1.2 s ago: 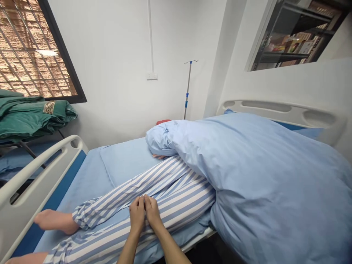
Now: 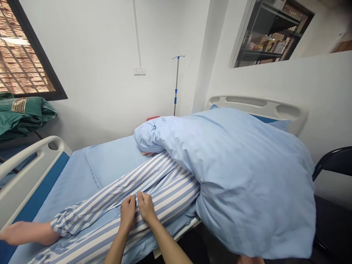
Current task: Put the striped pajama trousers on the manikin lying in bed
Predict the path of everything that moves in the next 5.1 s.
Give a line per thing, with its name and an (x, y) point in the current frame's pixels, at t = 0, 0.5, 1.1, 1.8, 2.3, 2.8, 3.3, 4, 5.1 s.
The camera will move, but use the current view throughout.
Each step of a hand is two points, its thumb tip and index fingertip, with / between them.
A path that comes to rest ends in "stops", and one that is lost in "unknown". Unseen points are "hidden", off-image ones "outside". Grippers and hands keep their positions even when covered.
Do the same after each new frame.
left hand: (135, 194)/(135, 205) (138, 198)/(141, 203) (141, 198)/(143, 205) (146, 190)/(149, 192) (147, 191)/(152, 195) (152, 184)/(155, 193) (155, 188)/(158, 194) (157, 188)/(159, 197) (162, 184)/(165, 187)
right hand: (139, 191)/(138, 203) (141, 189)/(141, 201) (145, 191)/(144, 199) (149, 188)/(148, 198) (150, 184)/(150, 194) (156, 182)/(155, 192) (158, 181)/(159, 191) (162, 177)/(162, 187) (164, 174)/(166, 184)

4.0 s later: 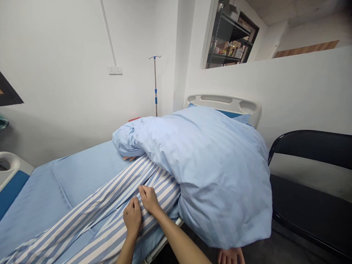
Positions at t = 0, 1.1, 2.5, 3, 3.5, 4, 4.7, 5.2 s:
left hand: (135, 198)/(138, 207) (141, 192)/(145, 194) (148, 182)/(153, 186) (150, 181)/(155, 188) (153, 171)/(154, 179) (156, 179)/(160, 184) (122, 204)/(126, 212) outside
right hand: (140, 185)/(141, 196) (142, 181)/(144, 192) (149, 176)/(151, 186) (154, 176)/(154, 185) (158, 172)/(157, 181) (155, 172)/(158, 180) (159, 175)/(159, 181) (156, 179)/(159, 185)

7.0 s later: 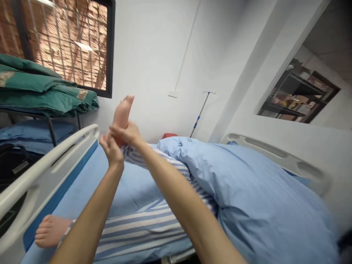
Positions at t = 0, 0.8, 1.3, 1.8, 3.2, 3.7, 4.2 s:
manikin's right leg in striped pajamas: (144, 155) (142, 167) (129, 196) (155, 151) (136, 184) (161, 151) (156, 150)
left hand: (110, 135)/(105, 133) (105, 152)/(98, 149) (75, 212)/(81, 216) (118, 133)/(114, 130) unknown
right hand: (109, 127)/(117, 127) (97, 144)/(107, 140) (65, 218)/(79, 200) unknown

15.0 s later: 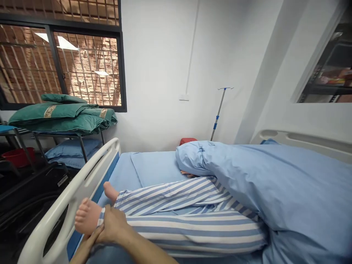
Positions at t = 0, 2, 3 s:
right hand: (98, 238)/(104, 214) (175, 210)/(174, 210) (181, 229)/(183, 227)

